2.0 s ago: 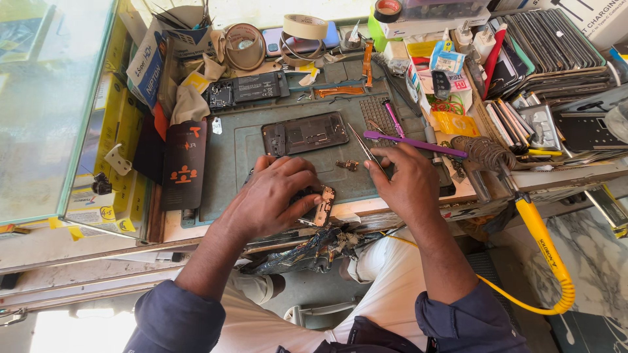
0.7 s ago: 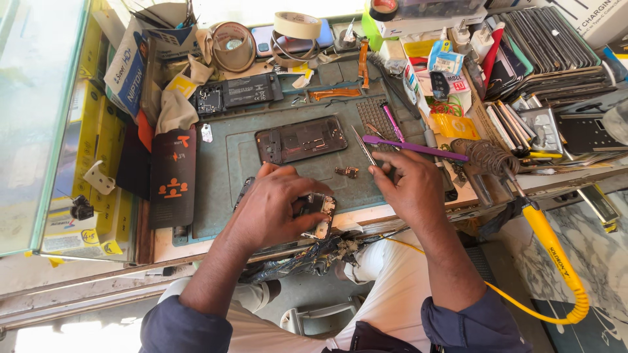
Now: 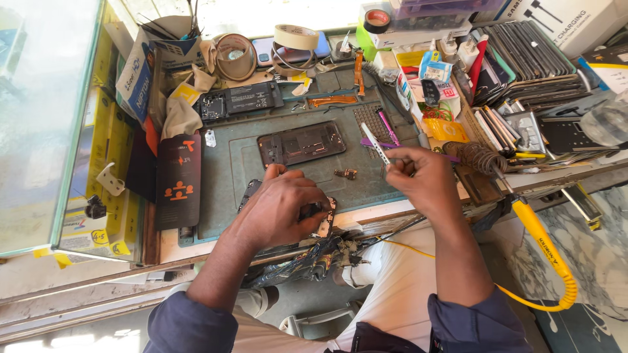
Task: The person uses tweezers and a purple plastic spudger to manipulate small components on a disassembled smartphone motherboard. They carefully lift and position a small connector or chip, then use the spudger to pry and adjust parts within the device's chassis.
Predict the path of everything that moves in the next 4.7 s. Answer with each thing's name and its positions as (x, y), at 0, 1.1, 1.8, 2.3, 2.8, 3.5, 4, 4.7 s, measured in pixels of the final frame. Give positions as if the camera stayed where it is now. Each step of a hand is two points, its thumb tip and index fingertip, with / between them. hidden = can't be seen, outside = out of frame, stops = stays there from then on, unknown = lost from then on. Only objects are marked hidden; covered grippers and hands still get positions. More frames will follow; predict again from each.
metal tweezers: (377, 147) (419, 169) (386, 186) (379, 197) stops
right hand: (386, 170)/(384, 152) (412, 169)/(405, 166) (362, 196)/(360, 193) (352, 202)/(354, 201) (347, 207)/(349, 203) stops

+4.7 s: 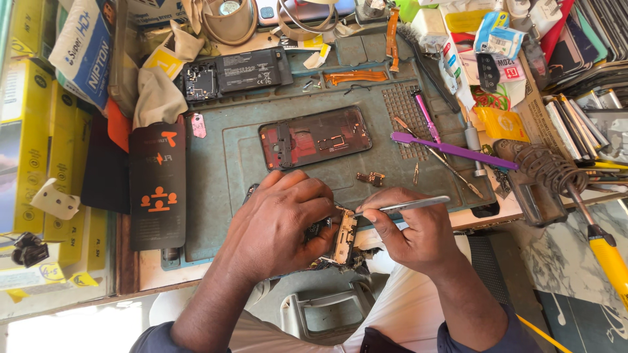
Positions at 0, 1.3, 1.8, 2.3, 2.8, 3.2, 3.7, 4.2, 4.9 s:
metal tweezers: (402, 206) (403, 218) (401, 216) stops

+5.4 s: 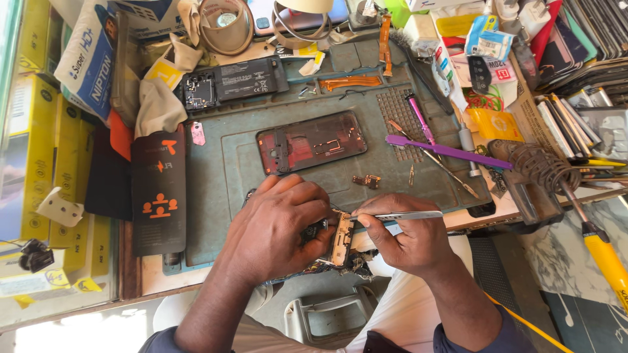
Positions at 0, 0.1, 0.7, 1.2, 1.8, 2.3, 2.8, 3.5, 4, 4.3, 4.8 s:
metal tweezers: (396, 216) (397, 217) (411, 178) (405, 184) (418, 184) (432, 184) stops
small circuit board: (366, 181) (366, 181) (366, 181) (366, 181) (368, 182) (377, 185) (375, 196) (362, 202) (355, 202) (347, 211) (346, 212)
left hand: (328, 236)/(329, 222) (328, 235)/(329, 223) (326, 234)/(326, 223) (324, 228)/(320, 216) (321, 233)/(326, 216) (326, 243)/(339, 191) (318, 242)/(346, 199) (310, 235)/(331, 222) (313, 239)/(325, 225) (317, 239)/(327, 221) (330, 235)/(326, 215)
right hand: (362, 217)/(367, 212) (362, 220)/(366, 213) (407, 184)/(416, 176) (392, 186)/(398, 172) (369, 189)/(375, 178) (382, 195)/(386, 173) (380, 208)/(376, 183) (371, 214)/(364, 194) (366, 208)/(358, 195) (359, 214)/(353, 204) (361, 215)/(353, 206)

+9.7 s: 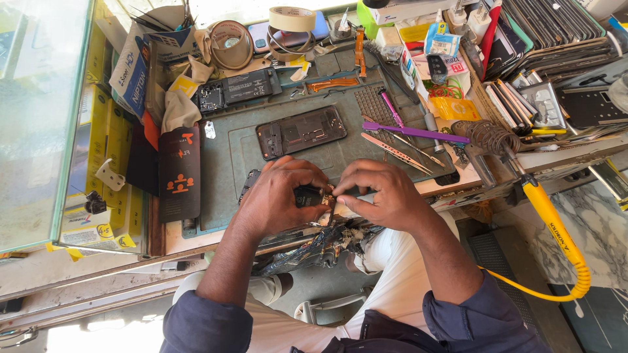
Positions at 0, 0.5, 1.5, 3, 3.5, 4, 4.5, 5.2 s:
opened smartphone chassis with battery: (299, 197) (301, 198) (300, 197) (300, 197) (294, 199) (288, 201) (298, 217) (360, 280)
small circuit board: (329, 197) (329, 197) (334, 196) (334, 195) (330, 197) (331, 194) (336, 192) (376, 232)
left hand: (324, 212)/(326, 189) (321, 214)/(326, 188) (312, 200)/(323, 178) (310, 200)/(312, 186) (309, 210)/(309, 164) (295, 232)/(299, 169) (312, 247)/(298, 185) (334, 282)/(342, 268)
right hand: (339, 201)/(339, 192) (342, 208)/(339, 201) (346, 200)/(344, 192) (345, 198)/(338, 185) (333, 225)/(332, 180) (329, 238)/(327, 176) (339, 251)/(345, 174) (379, 256)/(380, 213)

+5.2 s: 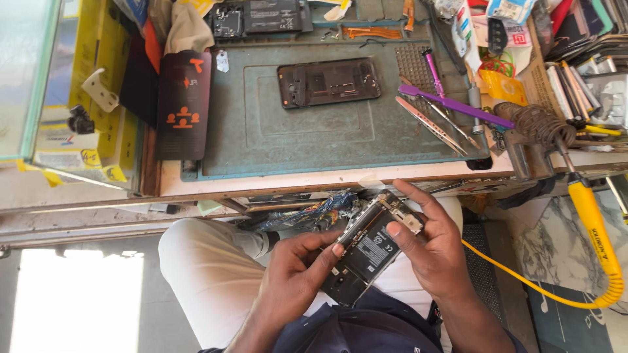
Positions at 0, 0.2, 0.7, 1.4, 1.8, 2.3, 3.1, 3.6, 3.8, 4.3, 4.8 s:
opened smartphone chassis with battery: (366, 250) (370, 253) (369, 258) (354, 273) (352, 269) stops
small circuit board: (391, 203) (393, 206) (391, 209) (365, 225) stops
left hand: (339, 249)/(347, 236) (339, 254)/(349, 245) (340, 252)/(350, 255) (344, 240)/(340, 254) (342, 236)/(347, 237) (343, 232)/(342, 244) (344, 237)/(345, 243) stops
right hand: (391, 229)/(397, 184) (391, 232)/(398, 186) (389, 234)/(394, 187) (371, 253)/(364, 211) (367, 256)/(362, 213) (364, 259)/(358, 216) (368, 242)/(355, 222) (373, 244)/(359, 225) (370, 244)/(360, 226) (373, 240)/(360, 225) (370, 239)/(359, 225)

